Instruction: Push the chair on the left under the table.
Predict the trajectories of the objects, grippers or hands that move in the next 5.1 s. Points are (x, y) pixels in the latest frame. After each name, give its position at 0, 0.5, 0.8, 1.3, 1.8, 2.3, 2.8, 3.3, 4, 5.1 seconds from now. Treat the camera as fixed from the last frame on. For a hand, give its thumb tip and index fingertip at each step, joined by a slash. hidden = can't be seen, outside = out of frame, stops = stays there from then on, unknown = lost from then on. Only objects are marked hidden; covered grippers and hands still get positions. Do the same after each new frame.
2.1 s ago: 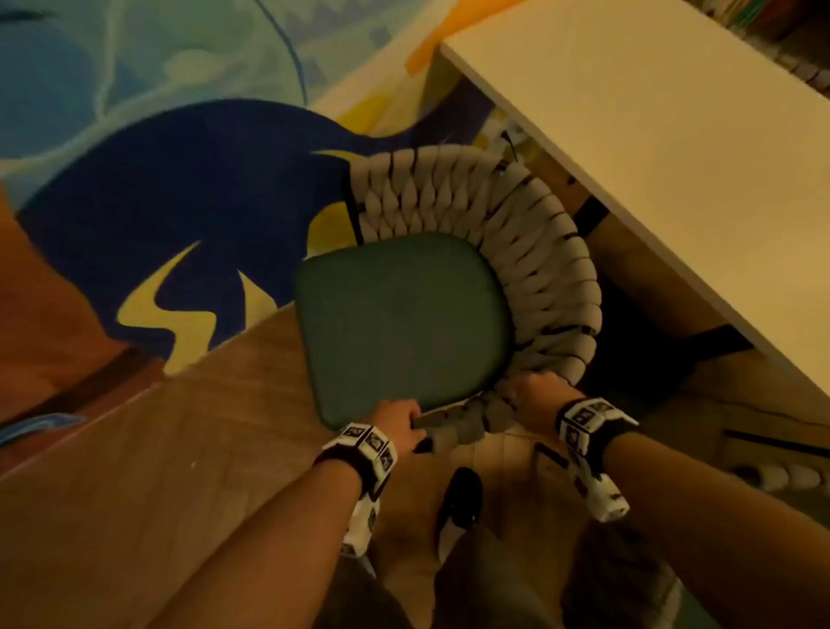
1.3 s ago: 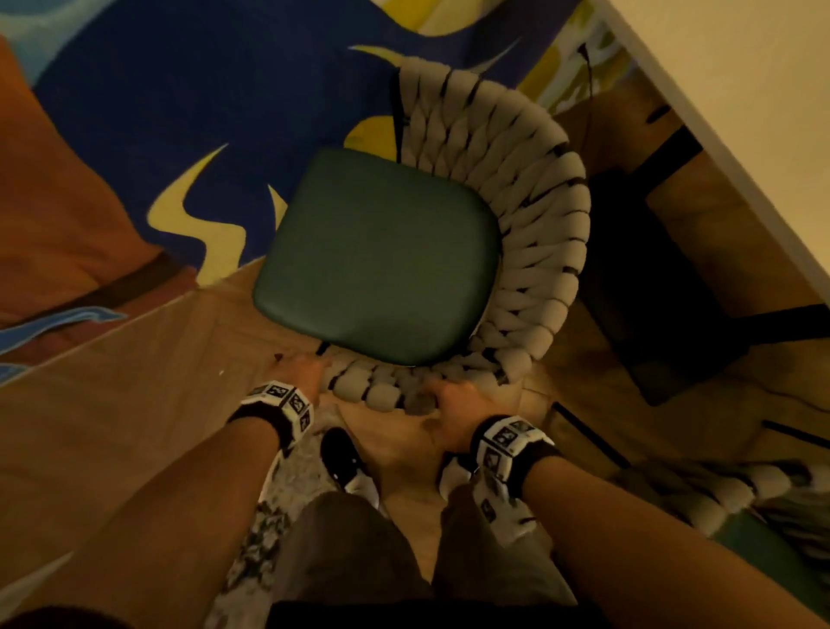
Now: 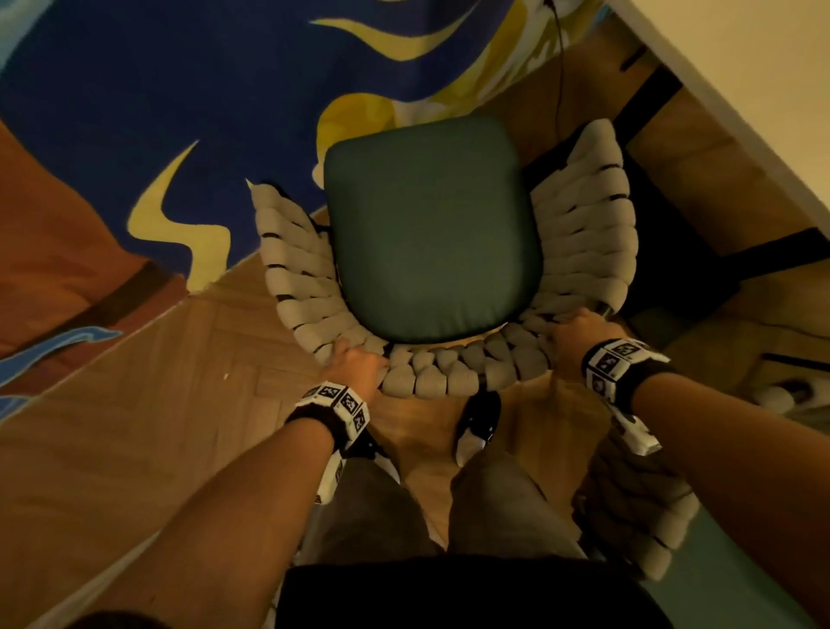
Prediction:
woven chair with green seat: (438, 259) (454, 250) (460, 231) (465, 206) (474, 218) (463, 197) (474, 157) stops
woven chair with green seat: (700, 558) (700, 558) (700, 558) (700, 558) (700, 558) (700, 558) (700, 558) outside outside outside
left hand: (373, 385)/(388, 370) (322, 293)/(343, 281) (317, 226)/(343, 228) (304, 134)/(330, 145) (307, 142)/(336, 151) (339, 176)/(363, 172) (610, 365)/(609, 369) (739, 417)/(764, 433) (636, 627)/(646, 598) (636, 554)/(654, 541)
right hand: (540, 359)/(543, 336) (459, 375)/(486, 344) (434, 333)/(462, 316) (385, 257)/(417, 253) (379, 265)/(414, 257) (420, 287)/(431, 282) (620, 509)/(615, 507) (653, 523)/(677, 518) outside outside

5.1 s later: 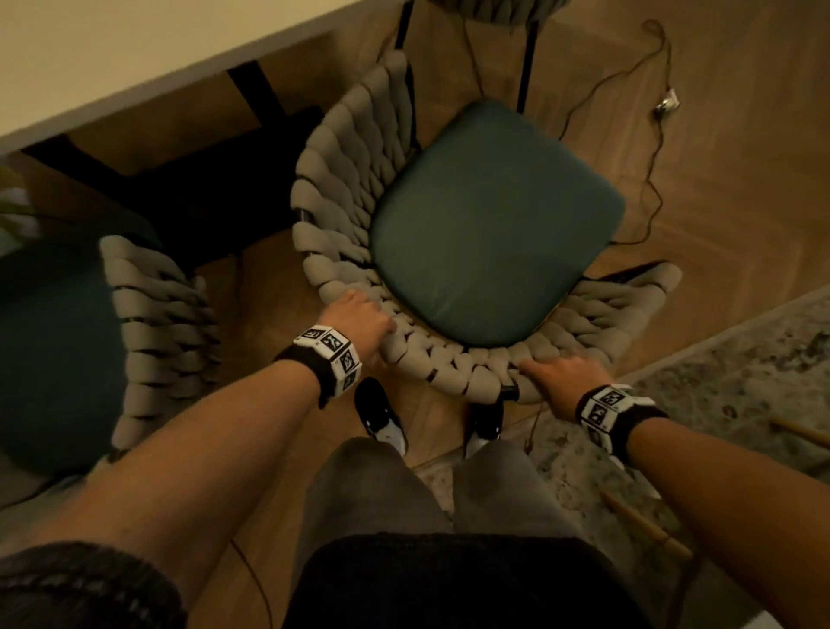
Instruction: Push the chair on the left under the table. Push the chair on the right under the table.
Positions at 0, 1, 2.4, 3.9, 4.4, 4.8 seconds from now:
woven chair with green seat: (480, 246) (415, 283) (365, 247) hidden (452, 98) (452, 98)
woven chair with grey seat: (499, 10) (499, 10) (499, 10) outside outside outside
left hand: (383, 357)/(387, 330) (437, 441)/(391, 424) (414, 361)/(395, 351) outside outside outside
right hand: (544, 385)/(518, 363) (578, 349)/(541, 334) (560, 304)/(544, 292) outside outside outside

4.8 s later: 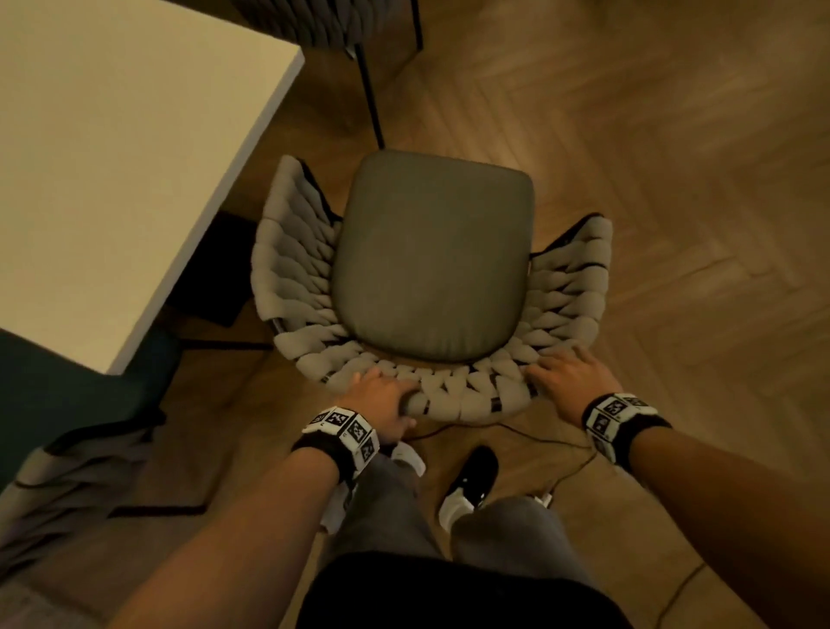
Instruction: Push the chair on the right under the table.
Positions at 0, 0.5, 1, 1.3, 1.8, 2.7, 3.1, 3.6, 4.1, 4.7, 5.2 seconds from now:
woven chair with grey seat: (431, 279) (432, 273) (422, 260) (424, 288) (379, 312) (365, 310) (363, 312) (321, 346) stops
left hand: (415, 418)/(419, 385) (326, 380)/(340, 362) (459, 385)/(421, 367) (537, 396)/(489, 392) (502, 405)/(461, 407) (478, 407)/(438, 408) (480, 410)/(445, 409) (581, 341)/(586, 345) (562, 218)/(564, 217) (430, 56)/(426, 75) outside
right hand: (551, 387)/(526, 367) (524, 398)/(504, 371) (578, 292)/(548, 285) (602, 257)/(569, 266) (544, 251)/(522, 261) (538, 264)/(512, 270) (551, 256)/(524, 266) (688, 215)/(675, 229) (739, 157)/(742, 154) outside outside

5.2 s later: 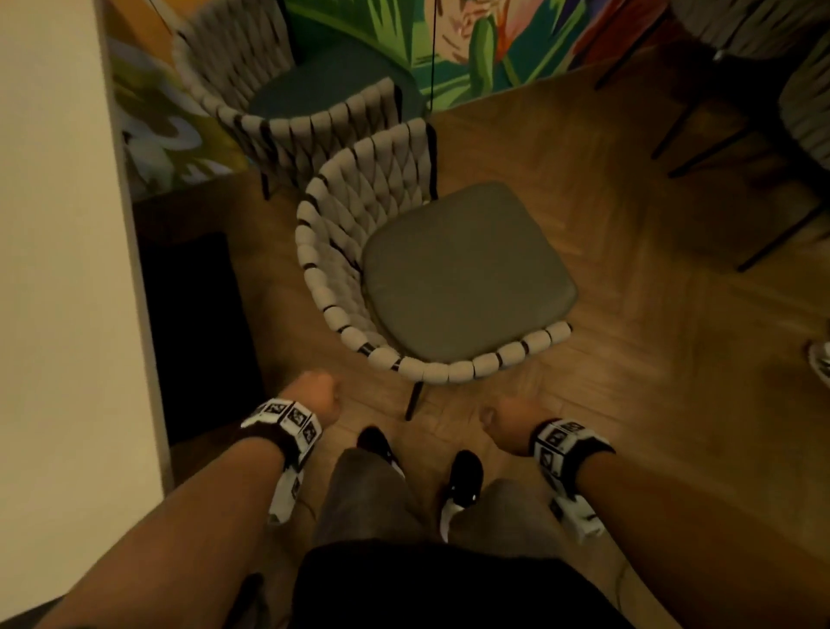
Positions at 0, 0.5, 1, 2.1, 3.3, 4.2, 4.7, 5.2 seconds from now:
woven chair with grey seat: (441, 266) (439, 265) (470, 271) (461, 269) (381, 300) (334, 318) (331, 310) (329, 312)
left hand: (339, 395)/(337, 395) (327, 313)/(345, 301) (418, 360)/(418, 342) (422, 363)/(411, 353) (467, 381)/(435, 397) (450, 330)/(433, 356) (451, 289)/(434, 316) (452, 291)/(433, 311)
right hand: (485, 413)/(489, 425) (430, 374)/(424, 353) (540, 377)/(514, 350) (577, 311)/(556, 310) (501, 255)/(484, 260) (407, 202)/(398, 219) (384, 174)/(376, 193) (386, 168)/(374, 189)

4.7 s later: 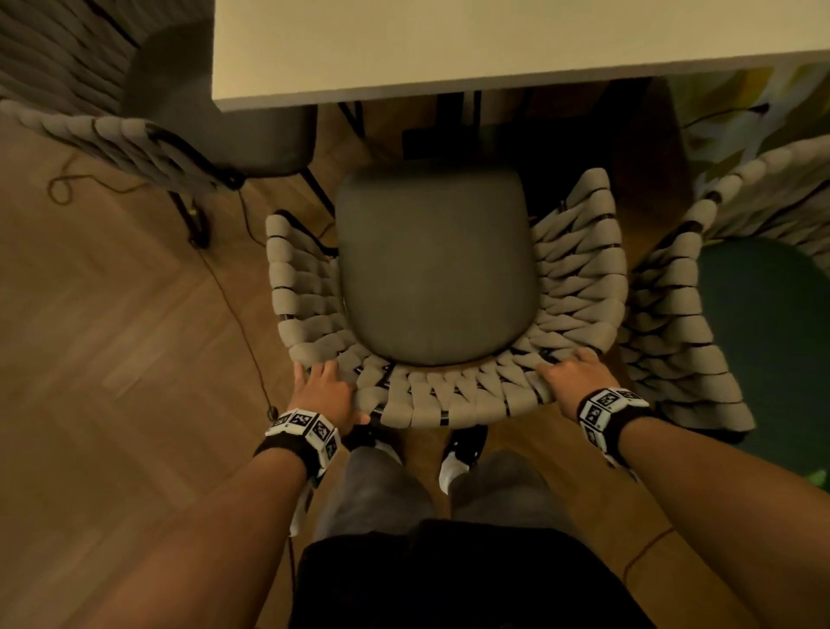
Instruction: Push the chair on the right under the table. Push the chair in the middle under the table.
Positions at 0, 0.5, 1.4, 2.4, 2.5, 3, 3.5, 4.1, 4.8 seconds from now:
woven chair with grey seat: (441, 288) (445, 288) (490, 273) stops
woven chair with green seat: (759, 318) (759, 318) (812, 321) (791, 416) (791, 431) (777, 466) (766, 534) (775, 490) (735, 323)
left hand: (367, 414)/(353, 385) (367, 415)/(358, 386) (460, 354)/(450, 353) (710, 345)/(718, 335) (698, 354)/(717, 350) (667, 411)/(690, 386) (715, 517)/(735, 512) (673, 488)/(683, 453) (708, 422)/(702, 385)
right hand: (556, 381)/(537, 364) (566, 387)/(545, 364) (702, 382)/(712, 365) (730, 546)/(740, 522) (738, 578)/(746, 559) (678, 564)/(691, 554) outside outside/(767, 628) outside

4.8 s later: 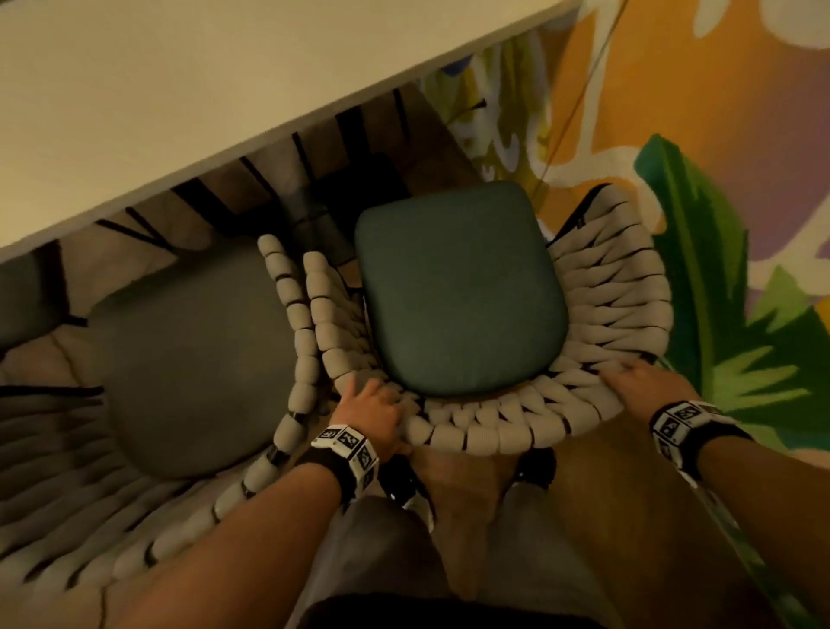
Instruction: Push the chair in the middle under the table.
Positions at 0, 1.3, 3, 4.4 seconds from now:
woven chair with green seat: (473, 311) (488, 230) (483, 179) (474, 139)
left hand: (410, 440)/(411, 400) (457, 346)/(442, 322) (419, 262)/(405, 274) (411, 195)/(392, 214)
right hand: (612, 389)/(596, 371) (627, 249)/(603, 244) (606, 185)/(602, 188) (584, 132)/(587, 138)

